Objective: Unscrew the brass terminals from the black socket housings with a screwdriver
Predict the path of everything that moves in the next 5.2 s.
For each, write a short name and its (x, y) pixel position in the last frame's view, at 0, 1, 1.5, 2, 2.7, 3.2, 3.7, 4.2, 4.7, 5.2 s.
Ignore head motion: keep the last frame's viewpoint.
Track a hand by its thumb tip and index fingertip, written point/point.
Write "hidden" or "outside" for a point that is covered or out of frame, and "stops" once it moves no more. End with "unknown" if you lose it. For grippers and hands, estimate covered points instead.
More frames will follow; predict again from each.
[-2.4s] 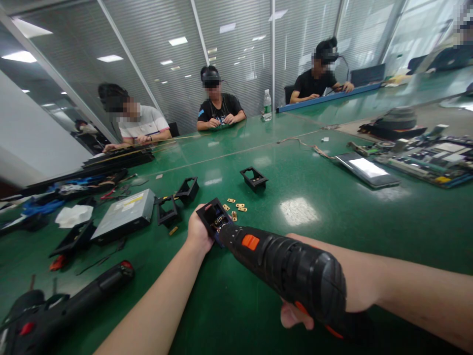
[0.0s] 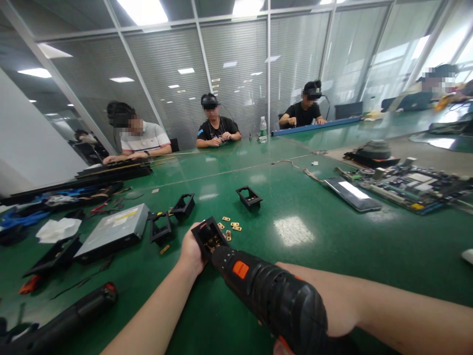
black and orange cordless screwdriver: (272, 295) (266, 301) (263, 294) (262, 297) (264, 298) (267, 297) (261, 304) (266, 294) (269, 298) (271, 296)
right hand: outside/(282, 335) outside/(265, 317) outside/(270, 314) outside/(261, 318) outside/(263, 319) outside/(268, 324) outside/(263, 321) outside/(277, 325) outside/(281, 321) outside/(274, 326)

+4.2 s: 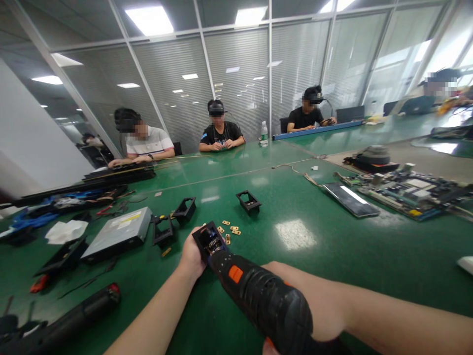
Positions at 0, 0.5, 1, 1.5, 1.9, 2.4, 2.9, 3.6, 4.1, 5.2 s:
black and orange cordless screwdriver: (261, 296) (264, 300) (265, 297) (266, 300) (267, 303) hidden hidden (268, 299) (271, 297) (272, 299)
left hand: (207, 229)/(214, 229) (207, 228)/(214, 230) (207, 229)/(212, 230) (208, 229)/(211, 230) (208, 229)/(212, 230) (208, 229)/(213, 230) (205, 223)/(208, 226) (196, 222)/(210, 225) (206, 225)/(211, 221) (209, 228)/(214, 227)

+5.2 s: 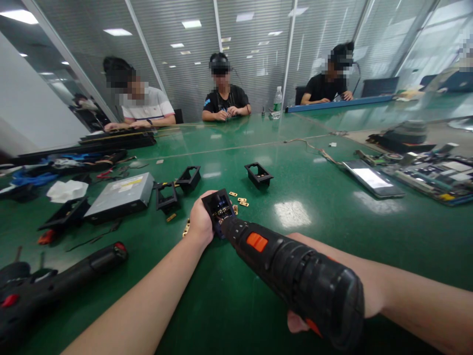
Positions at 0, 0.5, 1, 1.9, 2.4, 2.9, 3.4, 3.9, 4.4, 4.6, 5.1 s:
black and orange cordless screwdriver: (299, 271) (297, 273) (297, 275) (294, 280) (295, 279) (294, 280) (294, 279) (292, 281) (294, 279) (293, 280) (294, 273)
right hand: (303, 344)/(275, 277) (303, 348)/(275, 273) (301, 354)/(292, 296) (300, 352)/(269, 278) outside/(278, 289) outside/(270, 278) (302, 354)/(275, 276) (301, 353)/(270, 276) (299, 350)/(284, 294) outside/(285, 295) (301, 353)/(288, 292)

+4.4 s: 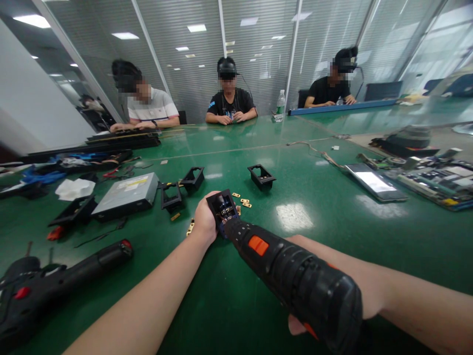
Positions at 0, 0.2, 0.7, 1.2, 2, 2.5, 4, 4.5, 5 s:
black and orange cordless screwdriver: (297, 276) (296, 277) (297, 270) (290, 273) (292, 273) (289, 279) (286, 286) (286, 282) (291, 277)
right hand: (301, 342)/(287, 290) (302, 350)/(288, 291) (304, 343)/(291, 289) (308, 350)/(296, 304) (301, 343)/(297, 309) (306, 352)/(291, 307) outside/(278, 293) (305, 351)/(289, 299) outside/(303, 308)

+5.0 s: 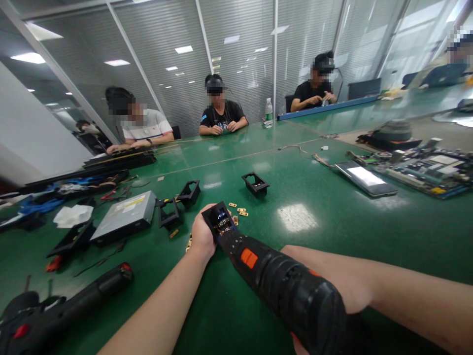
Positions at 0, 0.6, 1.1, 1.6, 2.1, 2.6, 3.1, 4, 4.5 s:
black and orange cordless screwdriver: (285, 286) (287, 282) (290, 280) (296, 259) (295, 262) (294, 266) (293, 269) stops
right hand: outside/(300, 317) outside/(291, 312) outside/(262, 292) (328, 349)/(268, 295) (311, 350)/(294, 306) outside/(293, 314) outside/(293, 314) outside/(286, 313) (317, 352)/(287, 313)

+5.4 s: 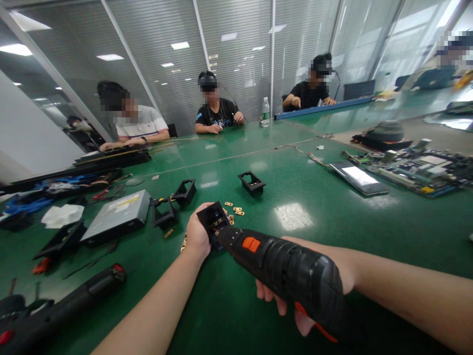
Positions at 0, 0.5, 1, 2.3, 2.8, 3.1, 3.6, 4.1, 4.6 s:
right hand: outside/(283, 315) outside/(273, 310) (317, 353)/(277, 312) (316, 352)/(281, 317) (316, 350)/(282, 316) outside/(267, 303) (319, 354)/(278, 308) (319, 354)/(285, 316) (317, 349)/(279, 315)

